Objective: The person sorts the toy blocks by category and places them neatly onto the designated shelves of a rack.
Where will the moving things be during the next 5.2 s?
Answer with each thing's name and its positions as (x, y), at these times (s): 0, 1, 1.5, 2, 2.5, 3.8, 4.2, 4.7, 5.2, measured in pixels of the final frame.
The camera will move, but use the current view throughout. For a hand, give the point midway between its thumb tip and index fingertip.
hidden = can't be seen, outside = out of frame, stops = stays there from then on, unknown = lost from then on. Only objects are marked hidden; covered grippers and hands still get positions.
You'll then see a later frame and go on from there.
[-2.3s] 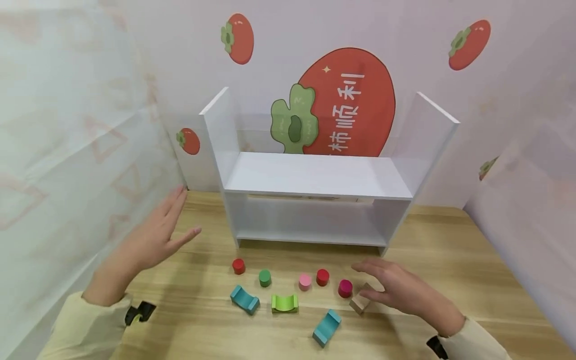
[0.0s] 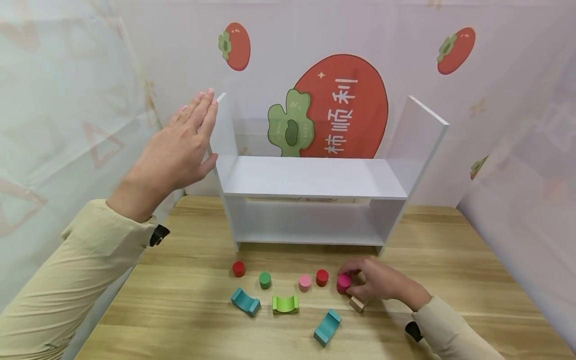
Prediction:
magenta cylinder block: (344, 283) (375, 234) (388, 197) (392, 184) (390, 186) stops
right hand: (344, 287) (376, 239) (390, 205) (390, 191) (390, 192) (369, 227) (343, 257) (327, 276) (321, 283)

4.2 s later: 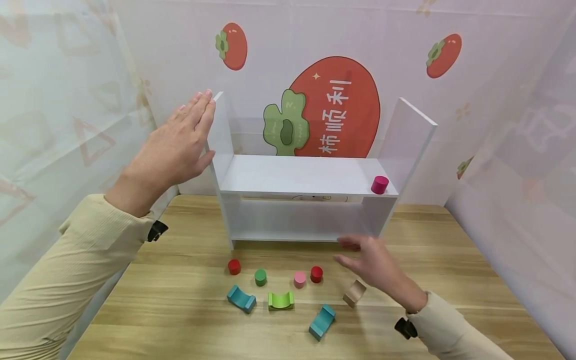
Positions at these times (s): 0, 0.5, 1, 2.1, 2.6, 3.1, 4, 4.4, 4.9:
red cylinder block: (317, 274) (317, 274) (316, 274) (329, 239) (347, 201) (353, 183) (350, 183) stops
right hand: (337, 253) (322, 272) (316, 279) (330, 246) (349, 207) (354, 187) (349, 187) (352, 180) (330, 220)

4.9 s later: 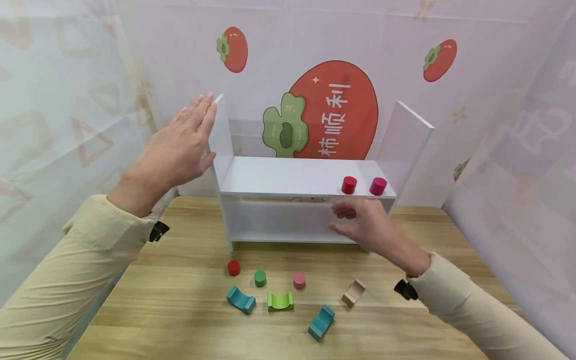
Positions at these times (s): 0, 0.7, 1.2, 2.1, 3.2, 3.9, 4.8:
light pink cylinder block: (299, 280) (299, 280) (299, 280) (298, 276) (318, 204) (315, 181) (315, 183)
right hand: (331, 221) (305, 274) (298, 286) (296, 283) (316, 211) (314, 185) (316, 175)

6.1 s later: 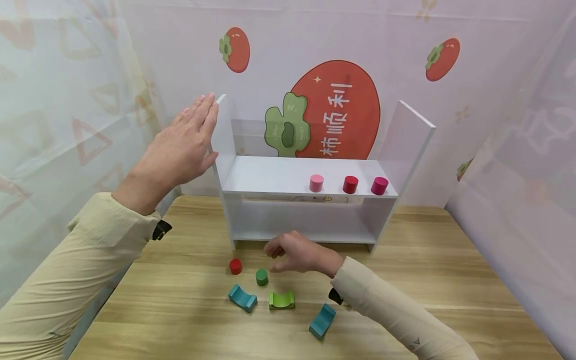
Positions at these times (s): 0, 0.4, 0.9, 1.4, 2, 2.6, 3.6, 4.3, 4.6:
green cylinder block: (262, 277) (262, 277) (260, 276) (260, 264) (263, 235) (276, 190) (279, 181) stops
right hand: (267, 264) (264, 276) (259, 282) (260, 270) (263, 240) (276, 198) (279, 185) (274, 174) (263, 180)

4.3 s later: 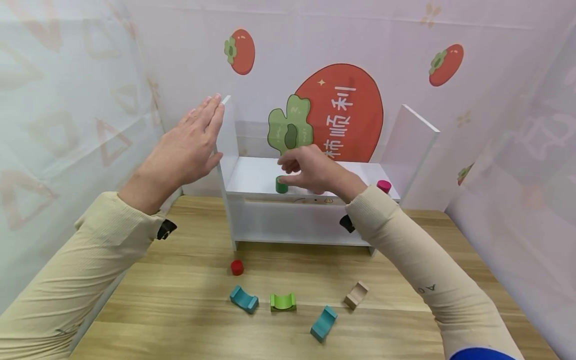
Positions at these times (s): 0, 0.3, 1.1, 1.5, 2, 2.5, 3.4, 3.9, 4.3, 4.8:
red cylinder block: (237, 268) (237, 268) (237, 268) (237, 268) (236, 265) (238, 252) (242, 211) (243, 183) stops
right hand: (278, 176) (267, 182) (241, 253) (239, 266) (234, 271) (236, 258) (241, 217) (242, 187) stops

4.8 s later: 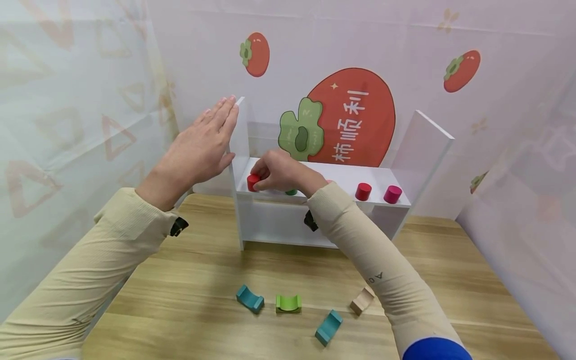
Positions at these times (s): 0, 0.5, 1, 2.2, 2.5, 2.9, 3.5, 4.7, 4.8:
lime green arch block: (289, 303) (289, 303) (289, 303) (289, 303) (291, 303) (305, 286) (347, 247) (364, 239) (364, 240)
right hand: (252, 183) (265, 182) (288, 244) (292, 310) (295, 308) (309, 291) (351, 252) (369, 245) (371, 245)

